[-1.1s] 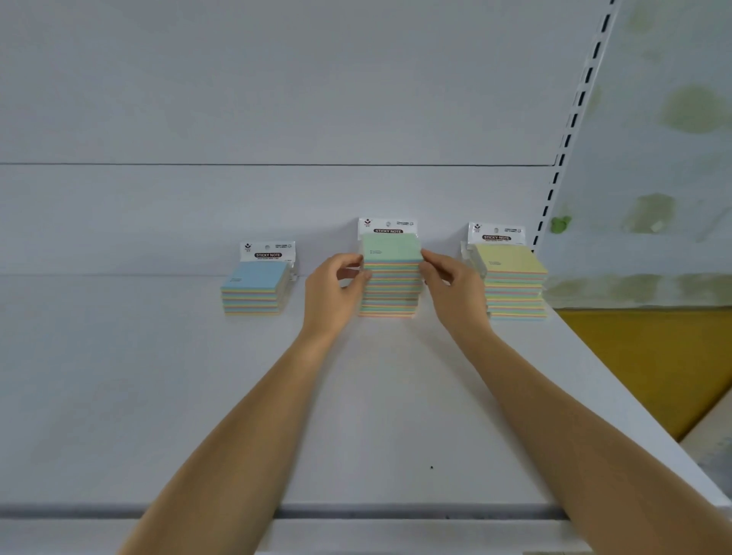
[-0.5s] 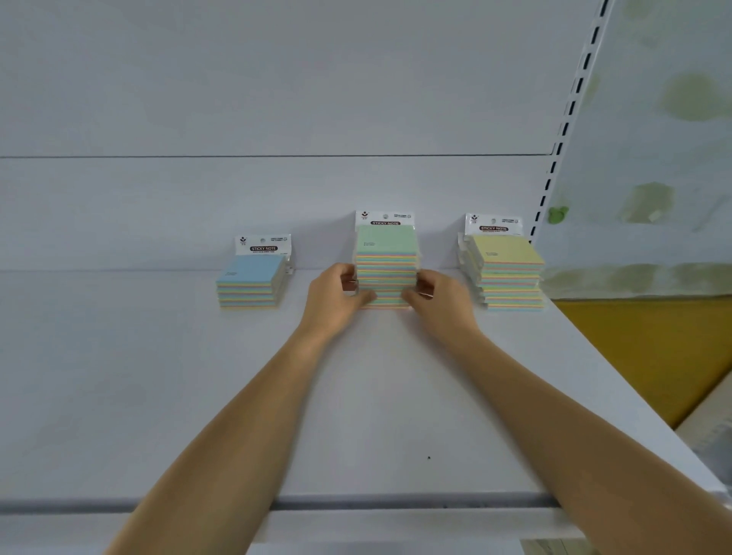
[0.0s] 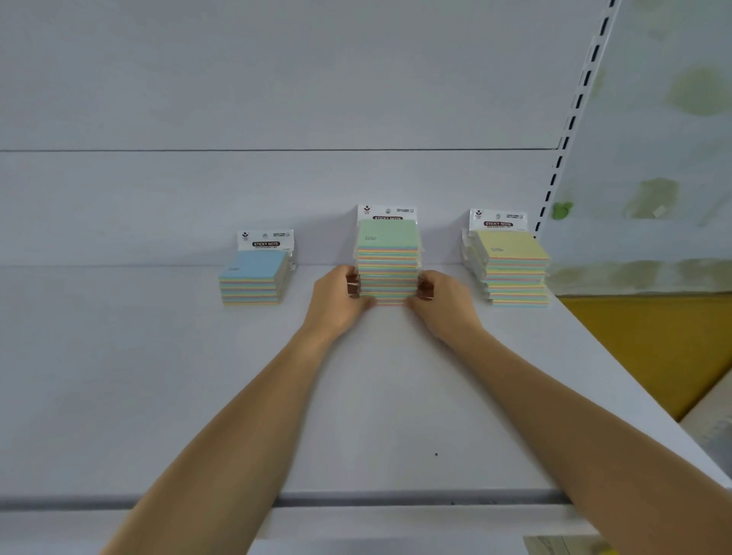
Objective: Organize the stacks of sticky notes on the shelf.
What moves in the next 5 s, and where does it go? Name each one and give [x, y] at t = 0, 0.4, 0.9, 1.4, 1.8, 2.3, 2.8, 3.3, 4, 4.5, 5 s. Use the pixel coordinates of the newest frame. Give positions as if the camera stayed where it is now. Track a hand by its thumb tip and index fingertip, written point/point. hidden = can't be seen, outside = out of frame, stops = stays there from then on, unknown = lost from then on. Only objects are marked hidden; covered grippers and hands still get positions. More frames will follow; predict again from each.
left hand: [374, 298]/[363, 274] [372, 300]/[359, 277] [361, 286]/[356, 268] [364, 273]/[358, 264] [370, 291]/[355, 271] [357, 258]/[351, 244] [364, 265]/[354, 247] [470, 275]/[459, 245] [494, 301]/[477, 283] [494, 298]/[475, 279] [489, 290]/[474, 275]
right hand: [413, 300]/[410, 288] [414, 298]/[409, 286] [417, 285]/[410, 271] [417, 271]/[415, 259] [408, 291]/[410, 271] [414, 262]/[417, 247] [409, 276]/[414, 252] [542, 260]/[547, 232] [539, 301]/[537, 276] [546, 293]/[535, 274] [548, 289]/[544, 262]

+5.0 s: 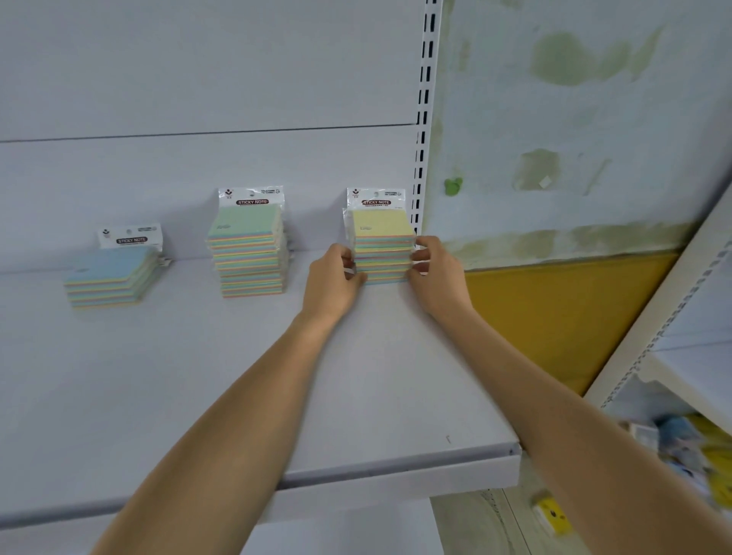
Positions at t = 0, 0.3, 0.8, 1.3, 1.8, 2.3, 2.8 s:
left hand: [360, 272]/[348, 257] [363, 258]/[345, 246] [367, 262]/[353, 249] [364, 252]/[350, 234] [357, 240]/[352, 234] [365, 278]/[352, 255] [364, 279]/[354, 255]
right hand: [414, 266]/[413, 239] [407, 257]/[413, 232] [409, 255]/[410, 237] [413, 249]/[415, 225] [414, 241]/[409, 225] [407, 273]/[407, 260] [408, 271]/[404, 259]

